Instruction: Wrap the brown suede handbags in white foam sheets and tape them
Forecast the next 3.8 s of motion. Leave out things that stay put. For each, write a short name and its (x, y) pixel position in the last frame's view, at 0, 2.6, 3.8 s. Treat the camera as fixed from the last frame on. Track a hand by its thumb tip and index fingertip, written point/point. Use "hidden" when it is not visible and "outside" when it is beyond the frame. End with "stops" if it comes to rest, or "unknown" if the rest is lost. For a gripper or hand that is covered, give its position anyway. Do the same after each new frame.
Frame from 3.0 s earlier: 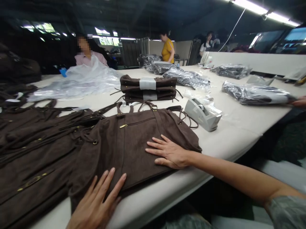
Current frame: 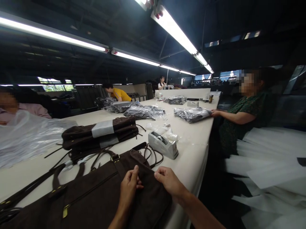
brown suede handbag with gold zipper: (93, 205) (110, 191) (107, 193)
left hand: (138, 166)/(139, 174) (144, 172)/(141, 162) (150, 174)/(141, 165)
right hand: (153, 175)/(157, 180) (145, 176)/(144, 172) (139, 156)/(143, 161)

